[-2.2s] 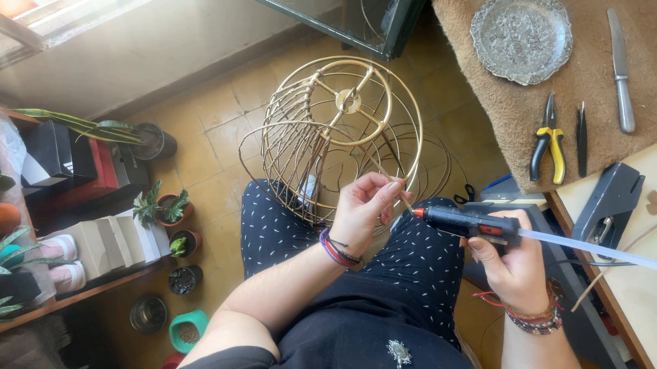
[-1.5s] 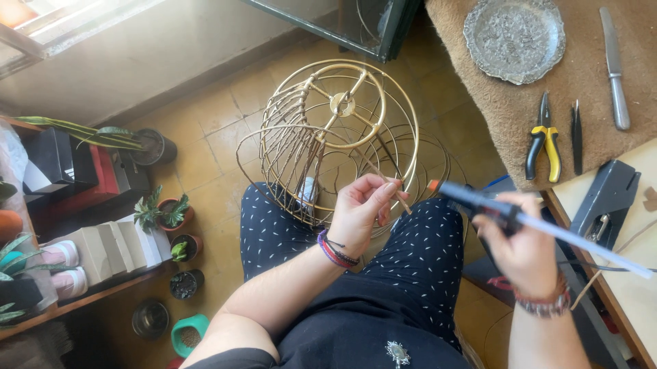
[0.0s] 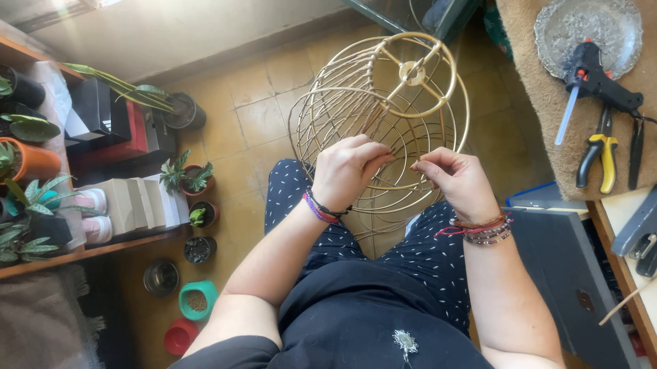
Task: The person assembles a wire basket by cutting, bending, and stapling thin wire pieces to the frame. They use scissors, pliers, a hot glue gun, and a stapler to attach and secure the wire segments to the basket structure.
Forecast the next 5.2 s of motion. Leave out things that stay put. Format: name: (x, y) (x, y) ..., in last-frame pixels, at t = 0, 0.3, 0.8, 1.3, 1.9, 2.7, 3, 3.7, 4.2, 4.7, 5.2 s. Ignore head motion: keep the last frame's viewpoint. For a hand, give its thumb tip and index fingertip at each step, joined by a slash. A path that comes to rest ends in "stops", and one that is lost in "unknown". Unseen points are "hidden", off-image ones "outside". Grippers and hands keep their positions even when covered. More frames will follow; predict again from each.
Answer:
thin brown wire strand: (396, 156) (396, 160) (397, 168) (387, 179) stops
left hand: (388, 154)/(388, 154) (388, 156)/(386, 157) (387, 171)/(382, 169) (382, 196)/(382, 180) (387, 198)/(385, 182) (389, 195)/(387, 181) (389, 194)/(388, 183) (388, 194)/(386, 184) (388, 195)/(386, 185) (389, 196)/(386, 187) (390, 190)/(389, 187)
right hand: (417, 164)/(416, 167) (408, 163)/(408, 168) (407, 161)/(406, 162) (393, 161)/(397, 156) (395, 159)/(399, 155) (397, 160)/(401, 157) (397, 162)/(401, 158) (382, 177)/(385, 182) (382, 177)/(386, 184) (382, 179)/(387, 185) (390, 174)/(388, 181)

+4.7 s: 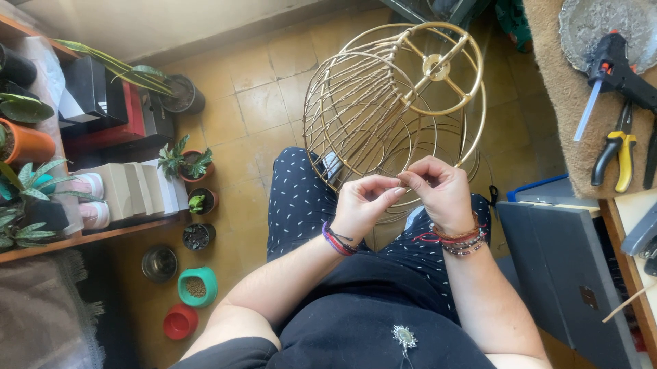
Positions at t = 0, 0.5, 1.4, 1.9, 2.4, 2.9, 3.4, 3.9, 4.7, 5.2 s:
yellow and black pliers: (620, 140) (620, 140) (614, 155) (446, 200) (443, 193) (442, 195) (447, 196) stops
thin brown wire strand: (402, 179) (405, 176) (405, 179) (404, 177) (403, 177) (408, 178) (413, 177) (405, 172) (415, 178) (419, 182)
left hand: (403, 191)/(400, 182) (406, 185)/(405, 182) (403, 180)/(400, 183) (402, 181)/(401, 180) (402, 182)/(400, 182) (407, 181)/(404, 184) (413, 181)/(406, 183) (369, 160)/(366, 188) (415, 188)/(418, 181) (420, 185)/(421, 183)
right hand: (398, 173)/(402, 179) (406, 168)/(404, 175) (587, 177)/(616, 185) (445, 222)/(432, 188) (453, 211)/(437, 186) (449, 208)/(440, 194) (451, 209)/(443, 194) (454, 211)/(447, 196) (456, 206)/(451, 187) (459, 207)/(451, 184)

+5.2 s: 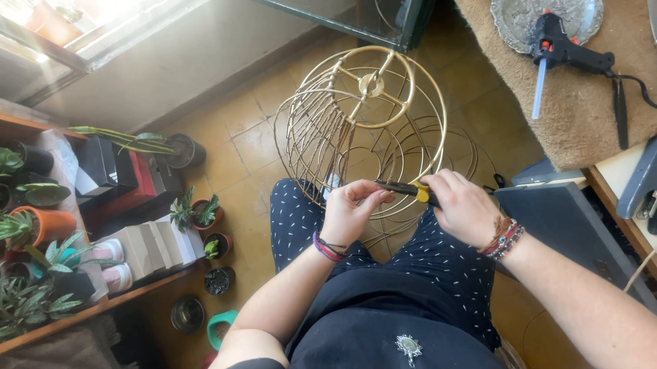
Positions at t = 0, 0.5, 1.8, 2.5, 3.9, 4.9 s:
yellow and black pliers: (421, 194) (520, 161) (590, 121) stops
dark gray stapler: (640, 187) (640, 187) (422, 204) (402, 201) (426, 205) (457, 205)
thin brown wire strand: (386, 189) (400, 188) (378, 194) (374, 196) (380, 187) (389, 188)
left hand: (387, 192)/(389, 190) (393, 188)/(396, 182) (375, 198)/(377, 195) (369, 199)/(371, 198) (371, 194)/(375, 185) (381, 192)/(387, 187)
right hand: (439, 204)/(425, 184) (499, 170)/(523, 159) (429, 219)/(423, 196) (410, 216)/(410, 190) (422, 220)/(428, 194) (438, 226)/(442, 217)

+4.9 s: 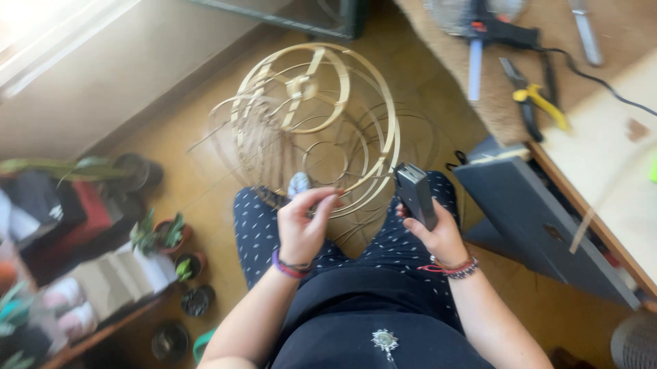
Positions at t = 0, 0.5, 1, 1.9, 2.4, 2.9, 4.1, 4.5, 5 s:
dark gray stapler: (416, 195) (585, 147) (584, 165) stops
small black snips: (549, 74) (549, 74) (548, 69) (358, 224) (349, 228) (360, 221) (365, 198) (356, 205) (357, 204)
right hand: (399, 219)/(403, 209) (571, 160)/(614, 161) (546, 80)/(556, 68) (341, 198)/(334, 190) (341, 196)/(335, 190) (352, 191)/(341, 188) (379, 206)/(369, 191) (376, 212)/(368, 199) (376, 211)/(368, 198)

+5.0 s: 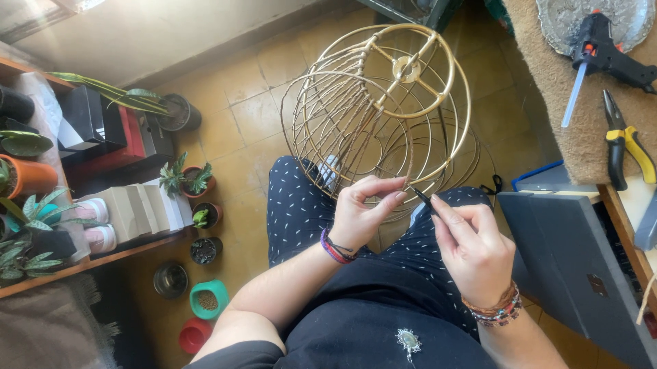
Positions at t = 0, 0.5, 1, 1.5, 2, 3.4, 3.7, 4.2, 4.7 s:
small black snips: (427, 202) (427, 201) (434, 204) (440, 206) (422, 194) (428, 196) (428, 195) (428, 196) (417, 190)
right hand: (439, 213)/(437, 199) (439, 212)/(434, 194) (437, 207)/(432, 195) (438, 206)/(432, 196) (445, 206)/(431, 197) (434, 202)/(428, 192) (443, 207)/(437, 198) (439, 208)/(433, 195) (434, 209)/(423, 200)

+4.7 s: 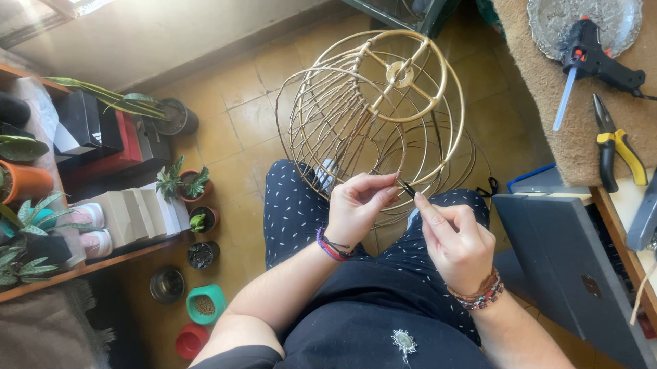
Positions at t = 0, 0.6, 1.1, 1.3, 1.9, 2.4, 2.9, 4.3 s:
left hand: (397, 189)/(395, 176) (392, 184)/(397, 178) (389, 182)/(395, 184) (389, 182)/(395, 184) (388, 182)/(393, 187) stops
right hand: (428, 211)/(417, 202) (430, 210)/(414, 198) (437, 202)/(414, 195) (426, 202)/(414, 191) (433, 202)/(413, 191) (432, 203)/(410, 194) (426, 202)/(414, 191) (418, 202)/(411, 188)

